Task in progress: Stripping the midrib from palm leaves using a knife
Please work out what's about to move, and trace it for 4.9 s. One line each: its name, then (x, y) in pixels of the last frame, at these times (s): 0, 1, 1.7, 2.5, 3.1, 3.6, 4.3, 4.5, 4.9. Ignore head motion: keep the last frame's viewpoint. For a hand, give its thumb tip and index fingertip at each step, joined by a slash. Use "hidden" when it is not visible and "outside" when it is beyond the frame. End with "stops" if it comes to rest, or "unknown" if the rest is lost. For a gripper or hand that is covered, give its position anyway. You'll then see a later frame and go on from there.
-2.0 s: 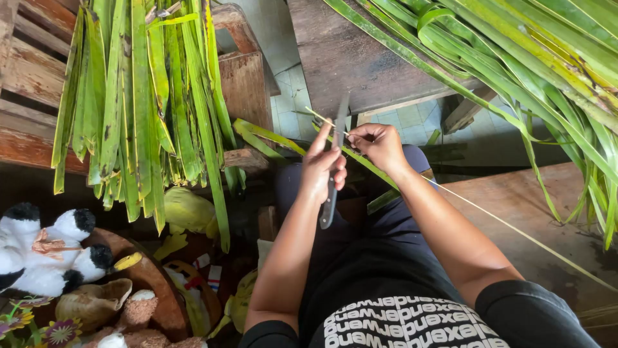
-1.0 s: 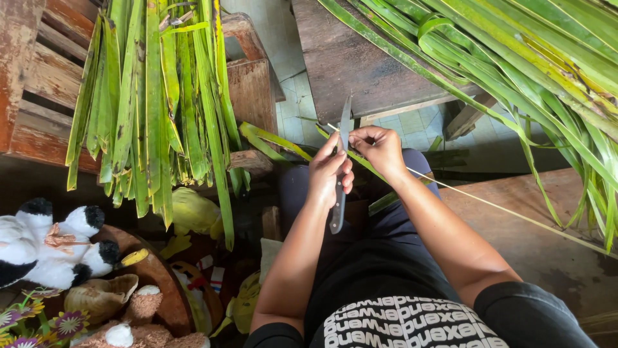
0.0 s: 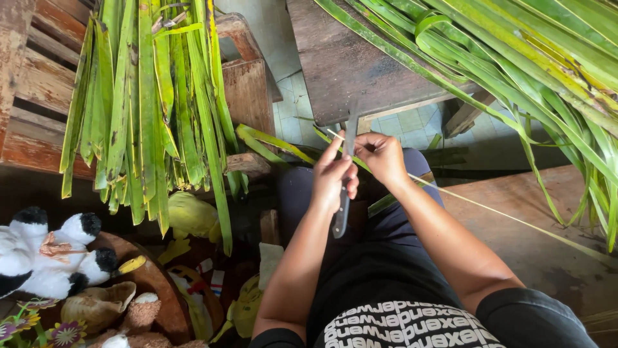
black-handled knife: (347, 168) (327, 161) (338, 167) (348, 174) (338, 174) (336, 175) (348, 176) (336, 171) (319, 166)
thin pale palm midrib: (471, 201) (467, 202) (470, 208) (469, 207) (468, 207) (467, 216) (462, 214) (457, 209) (456, 209)
left hand: (348, 156)/(341, 133) (325, 151)/(317, 132) (339, 155)/(331, 134) (351, 162)/(342, 143) (337, 157)/(327, 141) (334, 161)/(319, 142) (349, 166)/(341, 147) (335, 159)/(327, 142) (317, 155)/(305, 139)
right hand: (355, 148)/(351, 143) (360, 153)/(358, 149) (359, 154)/(356, 148) (359, 155)/(355, 150) stops

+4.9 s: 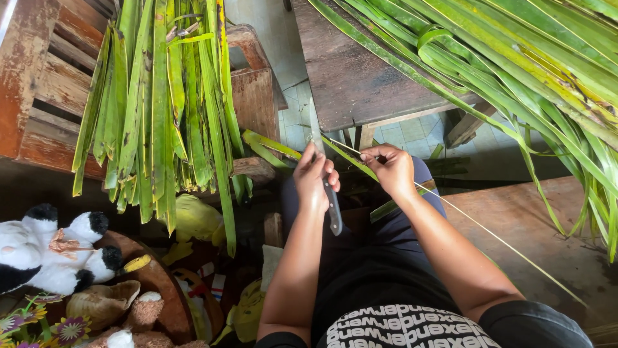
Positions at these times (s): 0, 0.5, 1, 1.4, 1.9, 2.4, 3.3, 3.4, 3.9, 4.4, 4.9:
black-handled knife: (323, 166) (338, 168) (353, 179) (350, 175) (355, 180) (348, 172) (348, 173) (342, 170) (349, 171) (351, 173) (332, 165)
thin pale palm midrib: (460, 211) (433, 192) (441, 198) (448, 200) (463, 210) (468, 209) (468, 208) (468, 208) (467, 207) (470, 205) (471, 198)
left hand: (320, 155)/(308, 140) (337, 157)/(326, 139) (356, 167)/(348, 147) (352, 165)/(345, 147) (359, 170)/(350, 145) (348, 164)/(341, 144) (349, 167)/(343, 145) (341, 162)/(334, 141) (350, 163)/(342, 142) (353, 164)/(346, 143) (330, 155)/(320, 136)

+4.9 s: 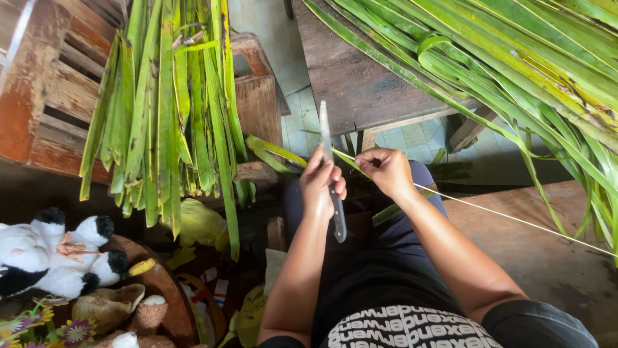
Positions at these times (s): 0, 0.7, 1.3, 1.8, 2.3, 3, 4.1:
black-handled knife: (330, 171) (338, 182) (345, 183) (357, 191) (334, 180) (339, 182) (359, 190)
thin pale palm midrib: (467, 203) (479, 182) (483, 195) (443, 215) (469, 225) (454, 218) (442, 210)
left hand: (328, 161)/(318, 143) (338, 172)/(324, 150) (345, 180)/(325, 160) (358, 182)/(352, 160) (332, 169)/(324, 152) (336, 166)/(328, 148) (361, 178)/(350, 152)
right hand: (361, 164)/(357, 160) (367, 167)/(365, 166) (362, 161)/(363, 159) (368, 170)/(365, 171) (369, 172)/(365, 171) (370, 170)/(367, 169) (376, 165)/(372, 165)

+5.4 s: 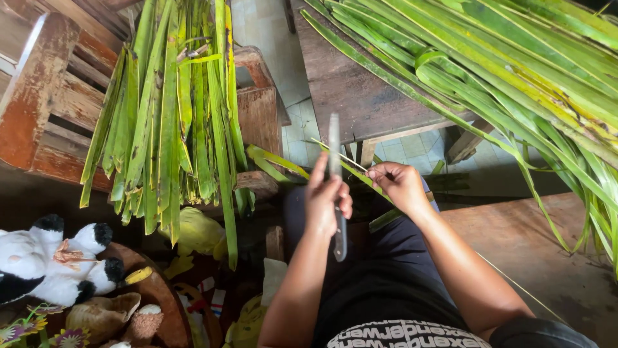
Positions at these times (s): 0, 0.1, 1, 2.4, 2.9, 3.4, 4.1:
black-handled knife: (336, 187) (356, 197) (358, 198) (355, 200) (354, 198) (346, 193) (343, 188)
thin pale palm midrib: (446, 232) (439, 223) (444, 227) (451, 226) (432, 216) (437, 222) (431, 217)
left hand: (337, 176)/(324, 154) (358, 186)/(350, 162) (360, 186)/(355, 164) (356, 185)/(350, 165) (356, 187)/(349, 165) (346, 184)/(338, 161) (342, 177)/(336, 157)

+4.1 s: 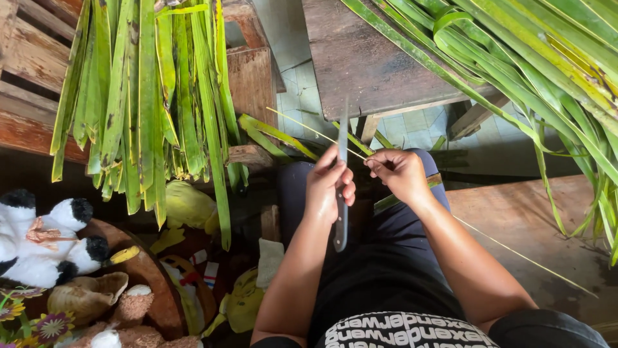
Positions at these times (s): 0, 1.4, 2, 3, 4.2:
black-handled knife: (342, 174) (348, 181) (326, 175) (354, 182) (327, 172)
thin pale palm midrib: (433, 204) (456, 223) (459, 216) (467, 221) (449, 195)
left hand: (341, 162)/(335, 142) (348, 167)/(339, 147) (321, 158)/(312, 141) (356, 173)/(349, 149) (325, 161)/(315, 139)

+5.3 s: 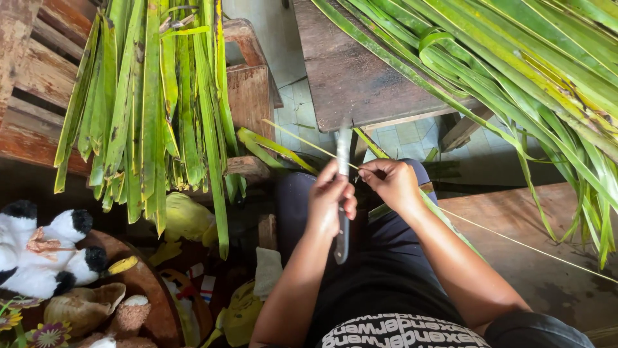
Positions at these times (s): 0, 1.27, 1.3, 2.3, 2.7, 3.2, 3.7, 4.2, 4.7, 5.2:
black-handled knife: (343, 187) (346, 188) (352, 192) (347, 183) (347, 184) (345, 183) (317, 171) (346, 185) (348, 190) (352, 191)
thin pale palm midrib: (439, 208) (398, 190) (397, 190) (409, 187) (411, 186) (409, 185) (398, 186) (393, 181) (385, 182) (372, 175)
left hand: (343, 177)/(337, 157) (347, 179)/(339, 155) (354, 182)/(347, 156) (349, 172)/(342, 151) (348, 173)/(341, 149) (345, 171)/(337, 147) (315, 160)/(302, 142) (346, 176)/(338, 153) (348, 178)/(336, 155) (356, 181)/(350, 158)

